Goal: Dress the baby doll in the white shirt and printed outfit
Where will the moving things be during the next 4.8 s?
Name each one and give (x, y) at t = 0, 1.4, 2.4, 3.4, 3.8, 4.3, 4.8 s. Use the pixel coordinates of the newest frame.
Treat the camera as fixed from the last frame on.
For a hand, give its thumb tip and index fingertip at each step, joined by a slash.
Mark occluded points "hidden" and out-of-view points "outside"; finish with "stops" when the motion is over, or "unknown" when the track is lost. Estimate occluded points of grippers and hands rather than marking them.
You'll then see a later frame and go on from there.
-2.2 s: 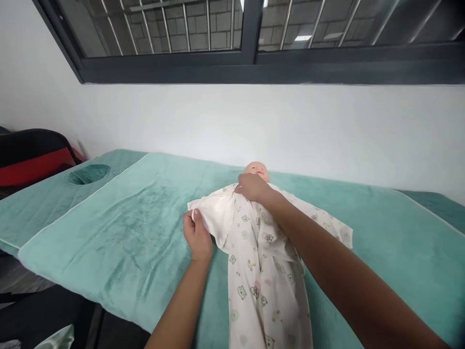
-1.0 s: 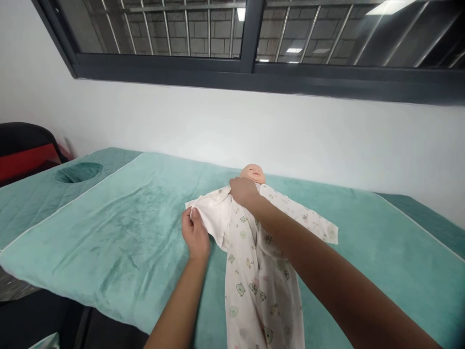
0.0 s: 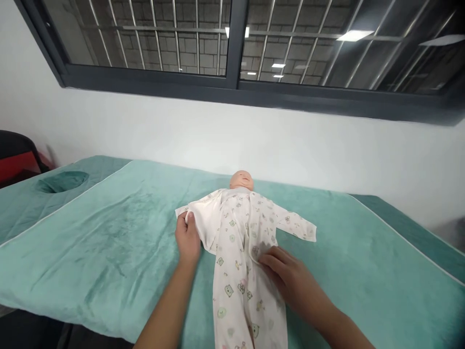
left hand: (192, 213)/(195, 215) (233, 194)/(236, 190) (242, 187)/(245, 191) (249, 186)/(250, 188) (250, 187)/(249, 186) stops
right hand: (269, 264)/(262, 267) (254, 187)/(259, 197) (246, 190)/(247, 194) (254, 190)/(253, 190) (254, 192)/(252, 192) stops

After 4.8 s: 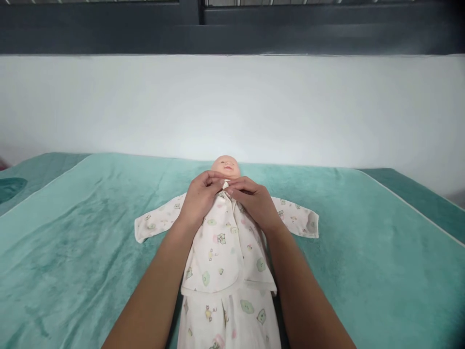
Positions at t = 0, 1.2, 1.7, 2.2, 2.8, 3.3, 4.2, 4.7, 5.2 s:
left hand: (226, 180)/(226, 177) (225, 186)/(227, 179) (227, 182)/(226, 185) (221, 185)/(223, 188) (227, 204)/(225, 205) (225, 194)/(227, 198) stops
right hand: (230, 190)/(227, 192) (232, 188)/(231, 188) (232, 187)/(229, 187) (235, 180)/(240, 190) (232, 196)/(236, 207) (230, 192)/(235, 202) (228, 192)/(232, 203) (228, 198)/(230, 198) (224, 201)/(229, 196)

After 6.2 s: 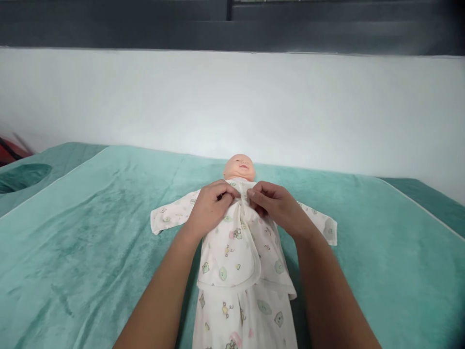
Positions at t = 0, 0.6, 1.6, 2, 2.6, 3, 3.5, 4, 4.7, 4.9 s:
left hand: (231, 195)/(241, 200) (251, 234)/(244, 231) (253, 225)/(245, 234) (258, 226)/(243, 236) (260, 225)/(245, 235) (246, 229)/(245, 234) (247, 223)/(246, 230) (253, 217)/(246, 229) (252, 221)/(253, 216) (242, 198)/(243, 204)
right hand: (249, 193)/(257, 207) (253, 216)/(261, 228) (261, 216)/(268, 229) (257, 222)/(264, 235) (250, 232)/(259, 227) (249, 234)/(261, 228) (254, 222)/(262, 225) (253, 223)/(258, 222) (249, 225)/(258, 222) (260, 213)/(261, 209)

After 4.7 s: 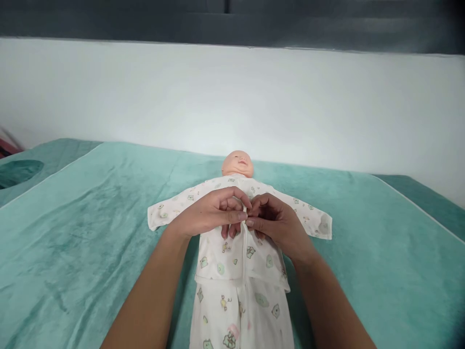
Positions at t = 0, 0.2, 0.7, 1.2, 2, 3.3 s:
white printed baby shirt: (240, 228) (241, 227) (238, 217) (238, 215) (238, 212) (241, 220)
left hand: (249, 215)/(249, 210) (239, 193)/(239, 198) (175, 213)/(175, 196) (141, 211)/(142, 208) (145, 202)/(142, 194) (146, 201)/(146, 199)
right hand: (246, 219)/(254, 216) (256, 207)/(257, 204) (291, 214)/(288, 198) (313, 213)/(315, 209) (293, 251)/(292, 251) (233, 284)/(213, 295)

